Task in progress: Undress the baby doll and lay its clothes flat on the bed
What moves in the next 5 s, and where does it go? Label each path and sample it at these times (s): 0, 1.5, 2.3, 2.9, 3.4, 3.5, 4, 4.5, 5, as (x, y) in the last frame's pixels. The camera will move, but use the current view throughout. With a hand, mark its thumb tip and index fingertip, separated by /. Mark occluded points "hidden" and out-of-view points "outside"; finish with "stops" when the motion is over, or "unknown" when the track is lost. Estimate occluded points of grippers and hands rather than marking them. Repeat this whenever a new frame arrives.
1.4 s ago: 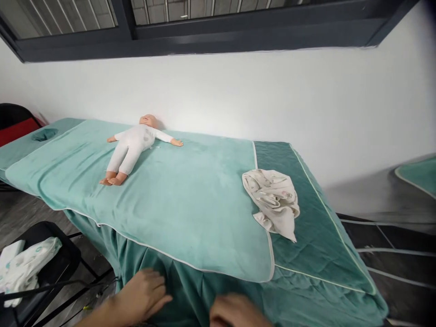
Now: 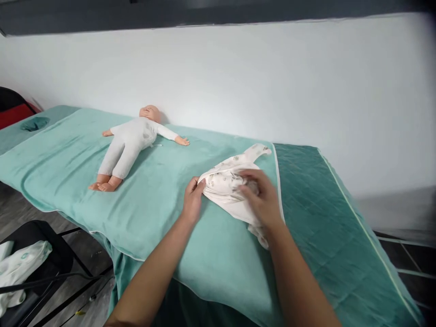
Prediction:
white patterned baby shirt: (226, 186) (225, 201) (229, 205) (217, 201) (201, 205) (200, 199) (211, 216) (203, 210) (201, 198)
bunched cream patterned baby garment: (241, 184) (260, 189) (295, 223) (309, 227) stops
left hand: (205, 180)/(208, 185) (194, 175)/(201, 174) (207, 176)/(209, 177) (194, 151)/(203, 146) (170, 156)/(181, 147) (157, 163)/(170, 151) (136, 169)/(147, 161) (166, 175)/(167, 163) (186, 177)/(185, 166)
right hand: (237, 185)/(242, 174) (250, 196)/(263, 196) (288, 196)/(312, 177) (258, 150)/(244, 154) (251, 159)/(240, 159) (267, 166)/(250, 166) (322, 190)/(291, 177) (242, 187)/(233, 170) (215, 181)/(223, 172)

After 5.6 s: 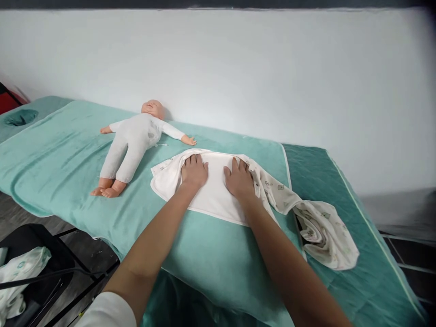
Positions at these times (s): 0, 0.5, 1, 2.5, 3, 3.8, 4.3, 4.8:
white patterned baby shirt: (215, 186) (216, 184) (219, 177) (215, 179) (215, 179) (222, 178) stops
left hand: (206, 163)/(199, 155) (205, 162)/(198, 155) (210, 157)/(203, 149) (166, 175)/(164, 166) (164, 169)/(161, 160) stops
right hand: (227, 168)/(235, 159) (228, 167)/(234, 159) (230, 160)/(237, 154) (231, 236)/(236, 216) (254, 177)/(253, 174) (274, 184)/(281, 189) (304, 173)/(307, 168) (260, 170)/(264, 166)

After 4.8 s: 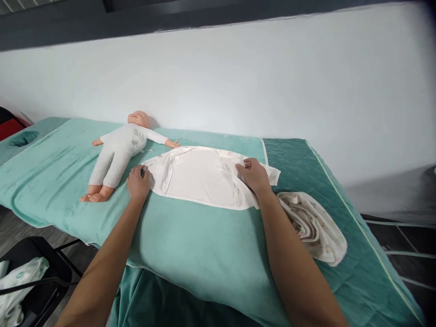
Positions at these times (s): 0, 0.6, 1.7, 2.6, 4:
white patterned baby shirt: (204, 177) (204, 177) (213, 173) (216, 176) (211, 178)
left hand: (147, 171)/(146, 166) (151, 173)/(146, 174) (196, 191)/(202, 187) (201, 191)/(197, 190) (171, 173)/(171, 172)
right hand: (239, 165)/(243, 161) (237, 166)/(240, 158) (188, 167)/(191, 159) (187, 164)/(189, 163) (200, 159)/(198, 156)

